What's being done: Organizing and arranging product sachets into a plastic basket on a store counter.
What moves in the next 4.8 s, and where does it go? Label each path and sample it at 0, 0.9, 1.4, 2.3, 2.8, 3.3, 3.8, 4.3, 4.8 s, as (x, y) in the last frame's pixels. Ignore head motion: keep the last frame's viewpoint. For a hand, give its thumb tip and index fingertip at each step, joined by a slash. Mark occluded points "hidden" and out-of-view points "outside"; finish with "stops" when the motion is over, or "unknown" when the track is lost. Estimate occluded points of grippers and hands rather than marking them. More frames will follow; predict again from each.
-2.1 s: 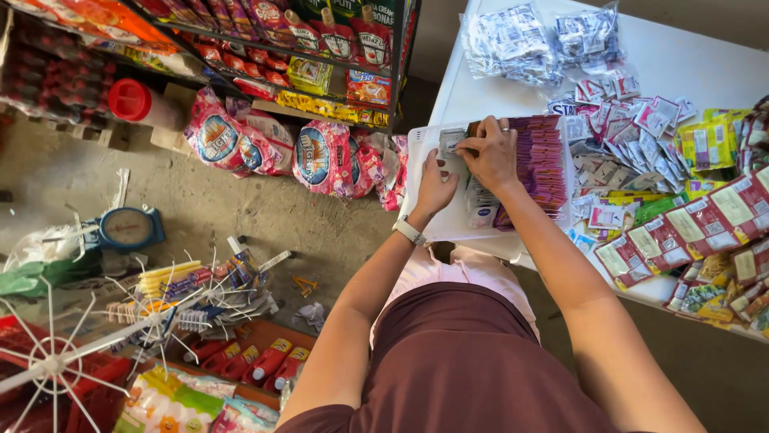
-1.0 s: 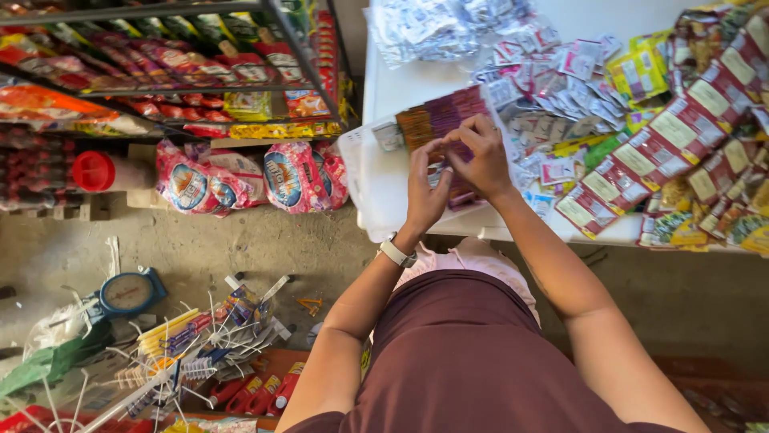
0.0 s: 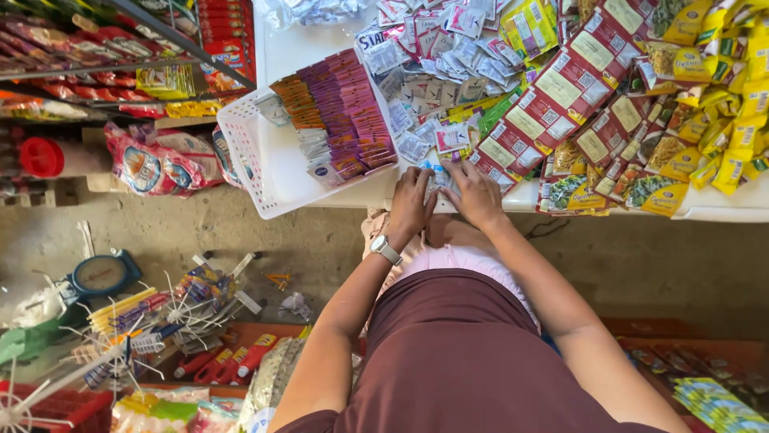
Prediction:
silver and blue sachet: (437, 176) (409, 174) (278, 160) (261, 130) (263, 132) (268, 126) (272, 123) stops
left hand: (437, 192)/(431, 171) (404, 174)/(404, 175) (260, 163)/(258, 155) (262, 139)/(252, 132) (273, 146)/(245, 127) (277, 141)/(249, 122) (285, 135)/(256, 118) (394, 169)/(382, 167) (417, 191)/(399, 169)
right hand: (443, 190)/(446, 161) (420, 169)/(418, 173) (286, 164)/(289, 152) (271, 147)/(266, 136) (273, 149)/(268, 138) (276, 149)/(271, 139) (323, 145)/(320, 136) (426, 165)/(425, 159) (426, 183)/(416, 165)

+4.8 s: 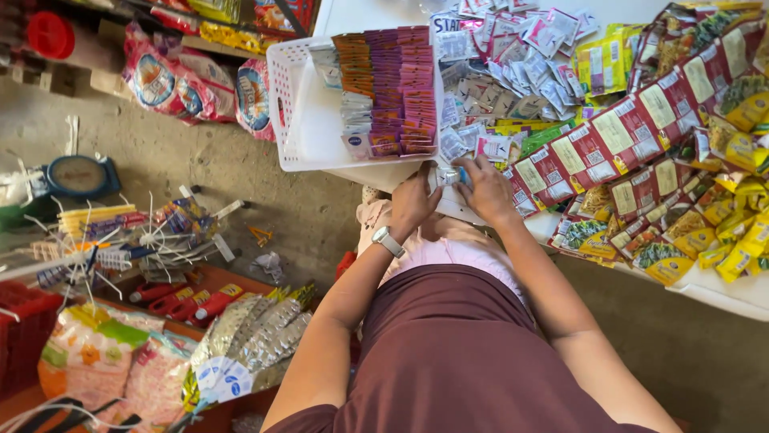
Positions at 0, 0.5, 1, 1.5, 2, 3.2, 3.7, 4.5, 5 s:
silver and blue sachet: (451, 176) (446, 167) (349, 127) (327, 71) (332, 71) (335, 77) stops
silver and blue sachet: hidden hidden hidden hidden hidden hidden (458, 141) (485, 130) (421, 122)
left hand: (442, 189)/(431, 161) (432, 182)/(431, 176) (326, 137)/(325, 128) (286, 73)/(304, 63) (282, 59)/(296, 50) (310, 84)/(297, 70) (447, 133)/(452, 125) (466, 155)/(466, 133) (420, 141)/(422, 124)
right hand: (456, 184)/(453, 163) (450, 170)/(452, 166) (351, 128)/(347, 121) (321, 83)/(321, 77) (324, 83)/(321, 69) (321, 93)/(324, 71) (475, 122)/(483, 117) (478, 143)/(488, 145) (435, 120)/(439, 102)

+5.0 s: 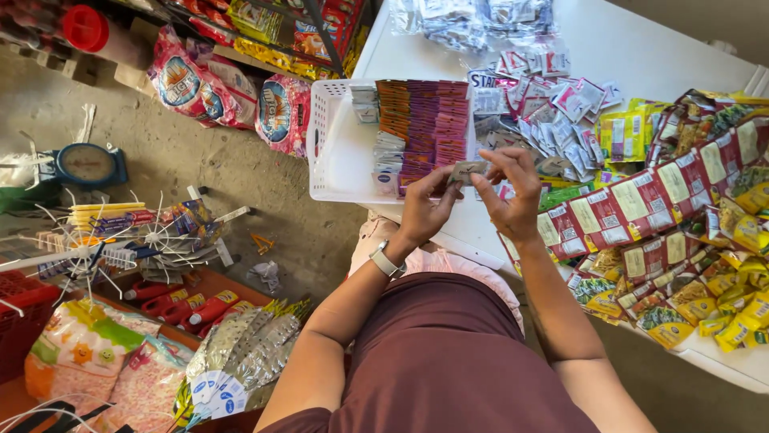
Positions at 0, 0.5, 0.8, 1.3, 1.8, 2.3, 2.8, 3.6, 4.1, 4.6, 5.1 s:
silver and blue sachet: (466, 172) (352, 127) (351, 110) (365, 114) (375, 109) (375, 109) (375, 109) (375, 109) (375, 109) hidden hidden
silver and blue sachet: hidden hidden hidden hidden hidden hidden hidden (538, 168) (490, 164) (377, 127) (362, 112)
left hand: (459, 186)/(463, 170) (354, 146)/(343, 123) (364, 143)/(343, 111) (379, 143)/(360, 115) (381, 138)/(367, 117) (480, 169)/(485, 157) (484, 170)/(483, 161) (457, 180)/(457, 172) (478, 181)/(471, 170) (357, 130)/(353, 123) (345, 131)/(328, 96)
right hand: (480, 172)/(487, 156) (368, 133)/(369, 125) (364, 124)/(363, 119) (368, 123)/(367, 117) (383, 133)/(389, 124) (513, 152)/(520, 151) (494, 168)/(512, 155) (565, 134)/(567, 166) (514, 127)/(517, 164) (385, 106)/(392, 90) (361, 123)/(357, 120)

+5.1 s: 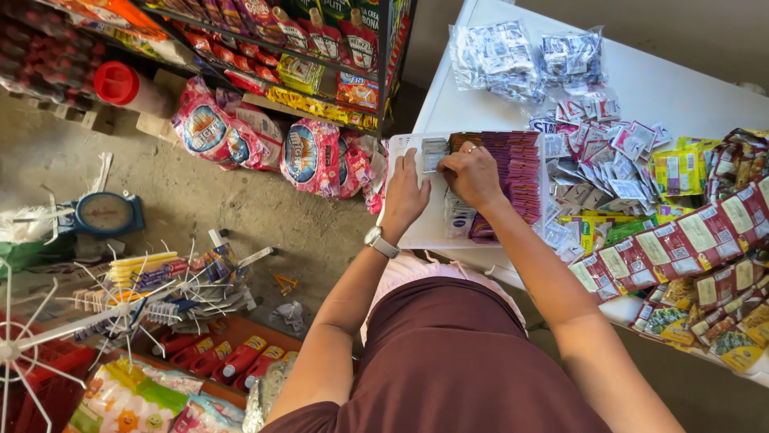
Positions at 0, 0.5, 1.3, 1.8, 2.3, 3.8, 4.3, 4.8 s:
silver and blue sachet: hidden hidden hidden hidden (637, 205) (435, 169) (435, 166) (441, 161)
left hand: (427, 179)/(411, 147) (431, 181)/(411, 150) (503, 182)/(506, 162) (620, 237)/(628, 221) (632, 238)/(640, 222) (432, 193)/(421, 173) (440, 199)/(422, 171) (451, 193)/(446, 158)
right hand: (445, 172)/(441, 169) (446, 168)/(445, 167) (543, 182)/(549, 181) (649, 205)/(655, 205) (642, 208)/(659, 201) (441, 180)/(444, 176) (443, 176)/(448, 173) (476, 181)/(485, 176)

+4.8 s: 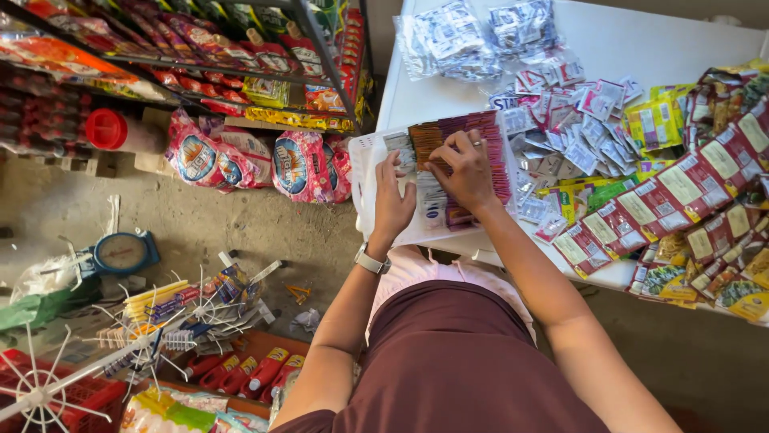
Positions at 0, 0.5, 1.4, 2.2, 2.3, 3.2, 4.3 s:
silver and blue sachet: hidden hidden hidden (559, 169) (561, 172) (436, 188) (397, 164)
left hand: (409, 183)/(397, 150) (520, 193)/(528, 164) (567, 199)/(575, 175) (574, 178)/(563, 177) (575, 182)/(563, 179) (426, 194)/(421, 192) (408, 202)/(380, 170)
right hand: (428, 167)/(435, 161) (552, 165)/(561, 162) (602, 193)/(610, 186) (600, 194)/(608, 187) (596, 194)/(604, 189) (502, 177)/(506, 175) (401, 180)/(400, 176)

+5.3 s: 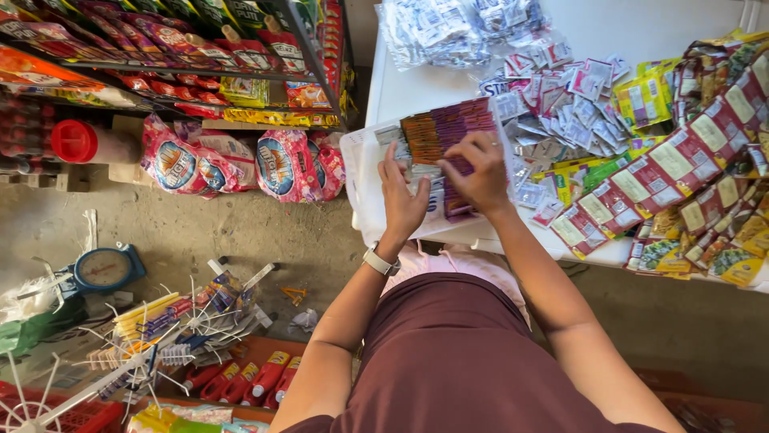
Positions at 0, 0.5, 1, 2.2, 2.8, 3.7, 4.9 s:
silver and blue sachet: hidden (547, 143) (542, 150) (393, 159) (389, 155) (407, 152) (407, 152)
left hand: (426, 178)/(391, 141) (536, 177)/(538, 156) (552, 177)/(551, 157) (388, 187)/(373, 176) (403, 193)/(395, 177) (506, 181)/(509, 166) (518, 188)/(518, 178)
right hand: (440, 168)/(448, 162) (559, 150)/(568, 139) (552, 149)/(557, 141) (403, 176)/(401, 170) (402, 173)/(404, 163) (515, 124)/(514, 106) (582, 154)/(583, 131)

